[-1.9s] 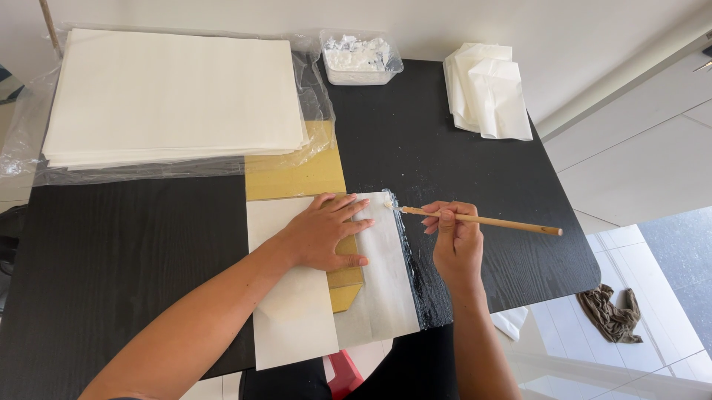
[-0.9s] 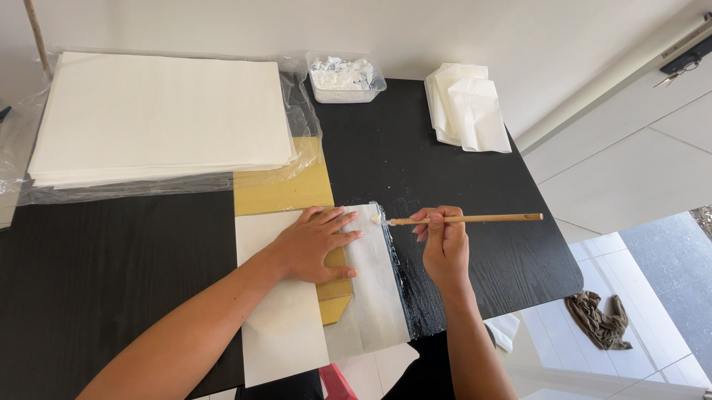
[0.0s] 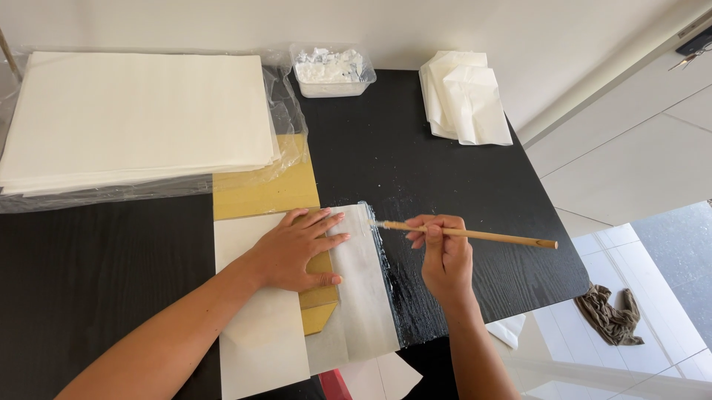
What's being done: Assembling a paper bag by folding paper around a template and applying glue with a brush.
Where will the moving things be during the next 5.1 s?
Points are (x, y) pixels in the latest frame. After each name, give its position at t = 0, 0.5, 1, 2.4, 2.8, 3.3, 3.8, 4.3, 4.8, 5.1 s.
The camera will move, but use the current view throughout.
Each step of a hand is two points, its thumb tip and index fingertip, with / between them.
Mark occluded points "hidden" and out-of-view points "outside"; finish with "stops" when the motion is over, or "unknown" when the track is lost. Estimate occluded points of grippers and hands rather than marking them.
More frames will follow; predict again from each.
long wooden glue brush: (465, 233) (464, 241) (463, 251) (485, 268) (482, 270) (447, 230) (464, 245) (486, 252) (455, 225) (476, 271)
right hand: (436, 223)/(427, 229) (438, 236)/(432, 242) (437, 242)/(430, 248) (442, 261)/(444, 259) (442, 271)/(444, 270) (404, 217)/(408, 216) (420, 247)/(421, 248) (432, 243)/(431, 245) (410, 226)/(411, 226) (426, 274)/(426, 274)

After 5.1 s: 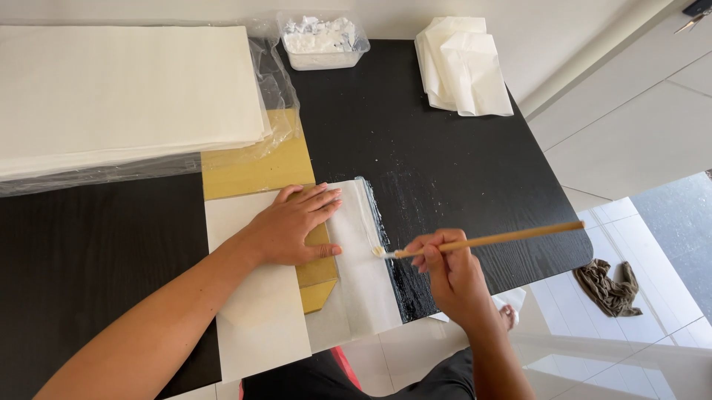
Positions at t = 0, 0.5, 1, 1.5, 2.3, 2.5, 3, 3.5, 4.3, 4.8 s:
long wooden glue brush: (479, 241) (511, 270) (473, 253) (518, 283) (484, 259) (488, 281) (498, 289) (533, 305) (529, 344) (494, 322)
left hand: (344, 253)/(339, 208) (341, 241)/(343, 201) (340, 238)/(343, 202) (343, 240)/(340, 209) (339, 235)/(342, 203) stops
right hand: (427, 247)/(427, 247) (442, 259)/(437, 253) (412, 248)/(415, 246) (442, 273)/(442, 275) (422, 270)/(421, 270) (429, 298)/(426, 306) (433, 292)/(432, 290) (450, 308)/(453, 305) (445, 329)/(438, 330) (418, 296)/(424, 297)

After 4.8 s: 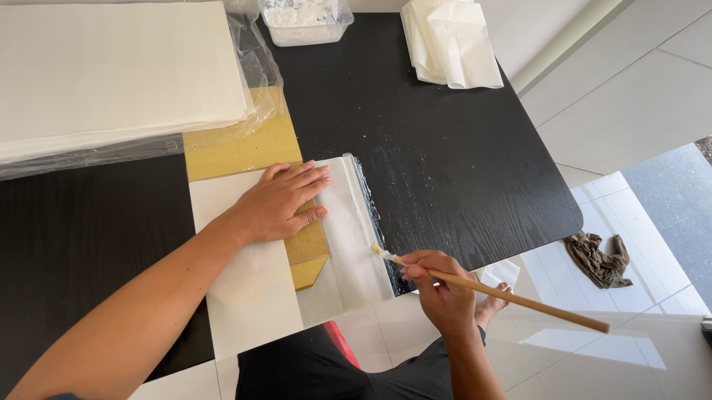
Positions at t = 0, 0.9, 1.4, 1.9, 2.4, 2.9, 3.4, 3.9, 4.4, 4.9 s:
long wooden glue brush: (485, 289) (531, 271) (476, 239) (472, 253) (463, 215) (449, 188) (440, 165) (423, 131) (414, 107) (426, 125)
right hand: (410, 267)/(416, 268) (441, 271)/(435, 270) (415, 248)/(411, 245) (430, 284)/(430, 303) (425, 256)/(417, 264) (402, 226)/(398, 225) (390, 193)/(387, 194) (377, 157)/(374, 160) (370, 131)/(367, 133) (379, 139)/(375, 140)

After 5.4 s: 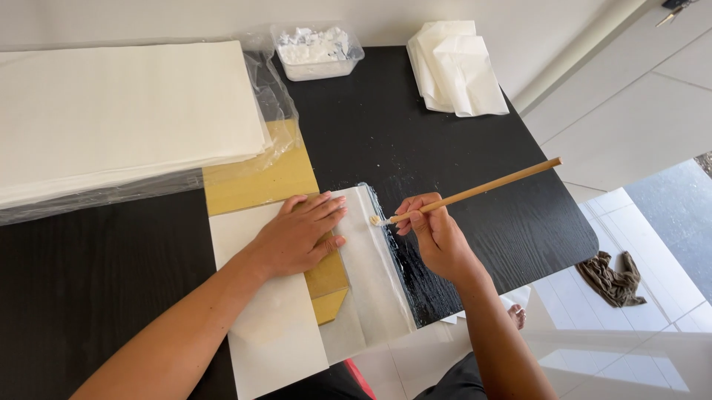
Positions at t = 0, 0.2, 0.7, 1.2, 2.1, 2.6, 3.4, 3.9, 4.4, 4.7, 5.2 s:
long wooden glue brush: (466, 194) (478, 210) (501, 261) (525, 288) (476, 202) (445, 156) (451, 170) (476, 222) (501, 277) (502, 292) (502, 268)
right hand: (416, 211)/(410, 213) (426, 230)/(419, 234) (451, 288)/(444, 293) (474, 321)/(467, 329) (423, 224)/(420, 224) (401, 178)/(399, 178) (403, 185)/(400, 186) (422, 240)/(418, 240) (446, 300)/(442, 313) (456, 323)/(461, 342) (452, 296)/(451, 311)

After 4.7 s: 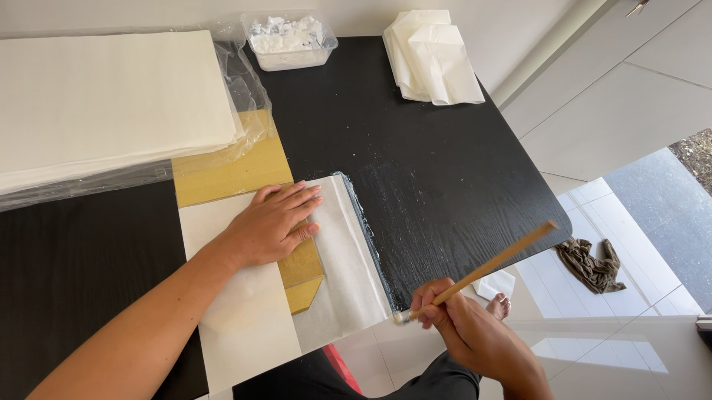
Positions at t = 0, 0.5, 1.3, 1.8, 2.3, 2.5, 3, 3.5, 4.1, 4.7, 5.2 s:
long wooden glue brush: (475, 274) (475, 250) (443, 194) (420, 147) (419, 145) (417, 150) (431, 178) (456, 221) (475, 271) (455, 237) (427, 177)
right hand: (430, 306)/(436, 325) (426, 281)/(426, 296) (387, 214)/(388, 213) (372, 171)/(372, 171) (370, 155)/(369, 154) (370, 160)/(370, 159) (379, 200)/(379, 199) (405, 251)/(403, 252) (432, 310)/(436, 328) (404, 263)/(400, 267) (382, 204)/(380, 207)

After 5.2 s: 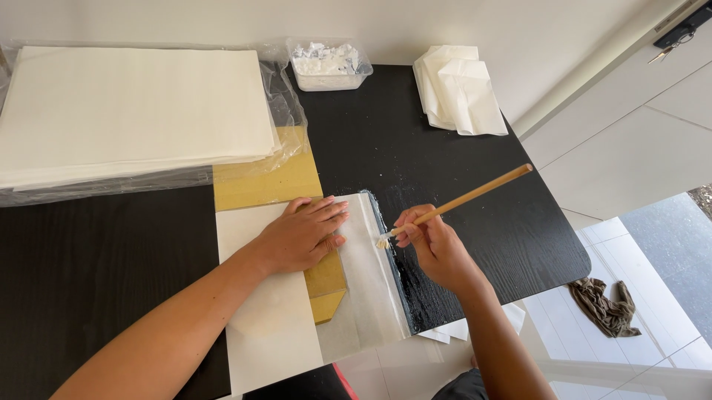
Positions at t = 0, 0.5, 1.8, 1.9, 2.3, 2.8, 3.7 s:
long wooden glue brush: (454, 203) (430, 160) (489, 265) (496, 281) (498, 310) (545, 199) (372, 82)
right hand: (407, 225)/(406, 228) (392, 181)/(390, 181) (434, 286)/(433, 291) (439, 301)/(437, 307) (450, 331)/(446, 347) (461, 182)/(463, 179) (352, 72)/(357, 63)

